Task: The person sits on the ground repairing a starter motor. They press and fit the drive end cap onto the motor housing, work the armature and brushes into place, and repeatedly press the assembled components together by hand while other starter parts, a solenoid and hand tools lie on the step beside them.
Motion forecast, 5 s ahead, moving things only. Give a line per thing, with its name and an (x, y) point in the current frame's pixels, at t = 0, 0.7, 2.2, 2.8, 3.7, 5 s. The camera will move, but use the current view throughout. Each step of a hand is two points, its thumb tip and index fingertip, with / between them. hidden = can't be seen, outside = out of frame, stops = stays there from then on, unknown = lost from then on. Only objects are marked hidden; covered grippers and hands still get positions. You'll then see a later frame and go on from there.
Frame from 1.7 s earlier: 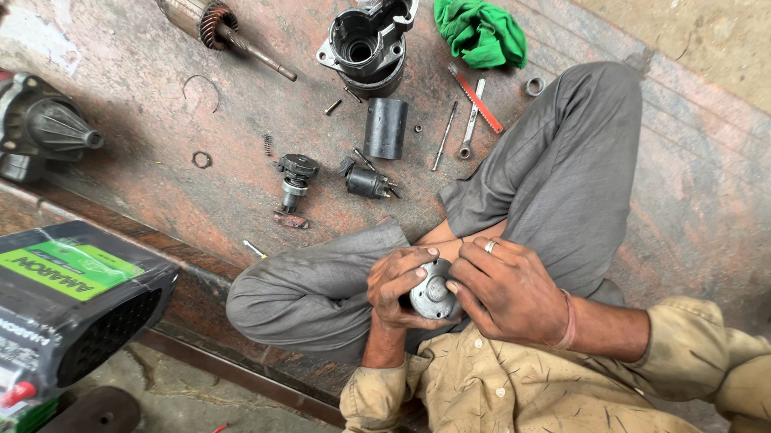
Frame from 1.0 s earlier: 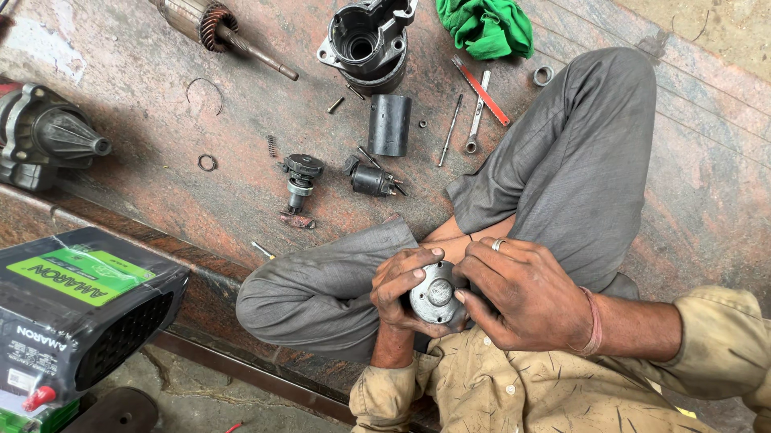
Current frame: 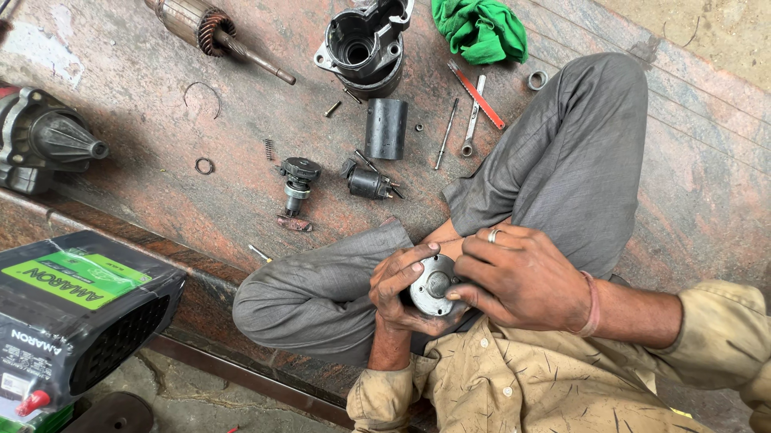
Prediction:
round metal end cap with copper brush holder: (436, 286) (449, 282) (472, 276) (468, 276) (466, 271) (471, 269)
black cylindrical motor housing: (385, 129) (385, 129) (385, 129) (385, 129) (385, 129) (434, 108)
left hand: (465, 305)/(416, 268) (478, 298)/(437, 263) (492, 292)/(464, 252) (495, 299)/(458, 255) (493, 292)/(457, 248) (503, 296)/(458, 248)
right hand: (459, 295)/(468, 274) (467, 275)/(463, 252) (490, 265)/(493, 256) (492, 263)/(492, 255) (492, 246)/(490, 234) (429, 103)/(432, 79)

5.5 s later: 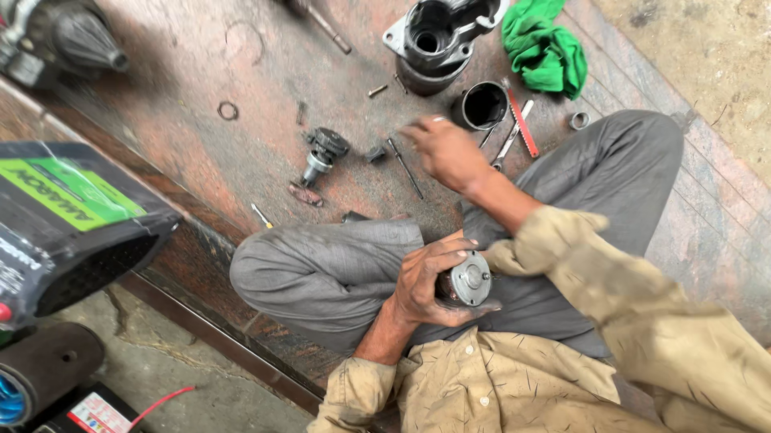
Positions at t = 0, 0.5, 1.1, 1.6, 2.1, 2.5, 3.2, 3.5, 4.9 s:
round metal end cap with copper brush holder: (466, 279) (459, 270) (474, 267) (477, 270) (472, 268) (477, 267) (483, 264) stops
left hand: (497, 308)/(461, 257) (489, 291)/(452, 242) (492, 284)/(466, 239) (496, 288)/(466, 244) (490, 287)/(463, 242) (495, 281)/(466, 238) (497, 283)/(470, 235) (502, 287)/(472, 234) (506, 284)/(473, 235)
right hand: (416, 141)/(396, 121) (464, 209)/(455, 199) (495, 266)/(483, 241) (489, 259)/(488, 239) (478, 254)/(479, 247) (481, 244)/(488, 247) (483, 230)/(488, 242) (496, 246)/(493, 242) (504, 234)/(501, 236)

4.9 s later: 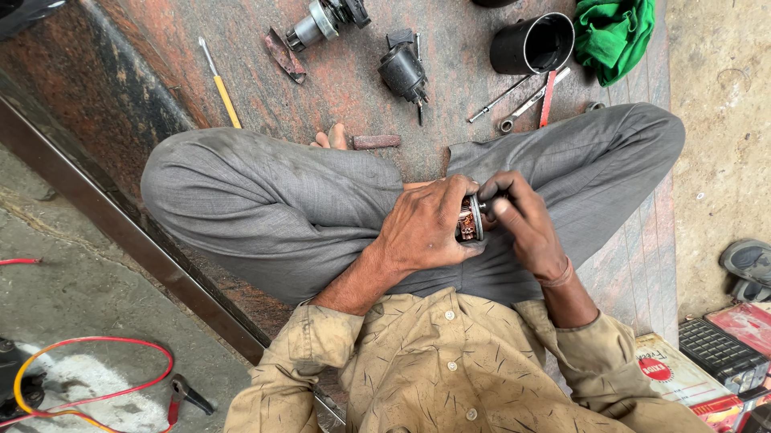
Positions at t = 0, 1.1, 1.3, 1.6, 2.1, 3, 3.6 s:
right hand: (499, 199)/(489, 200) (503, 193)/(497, 203) (492, 212)/(492, 203) (482, 205)/(493, 210) (497, 209)/(494, 205) (493, 216)/(491, 206) (494, 203)/(503, 224)

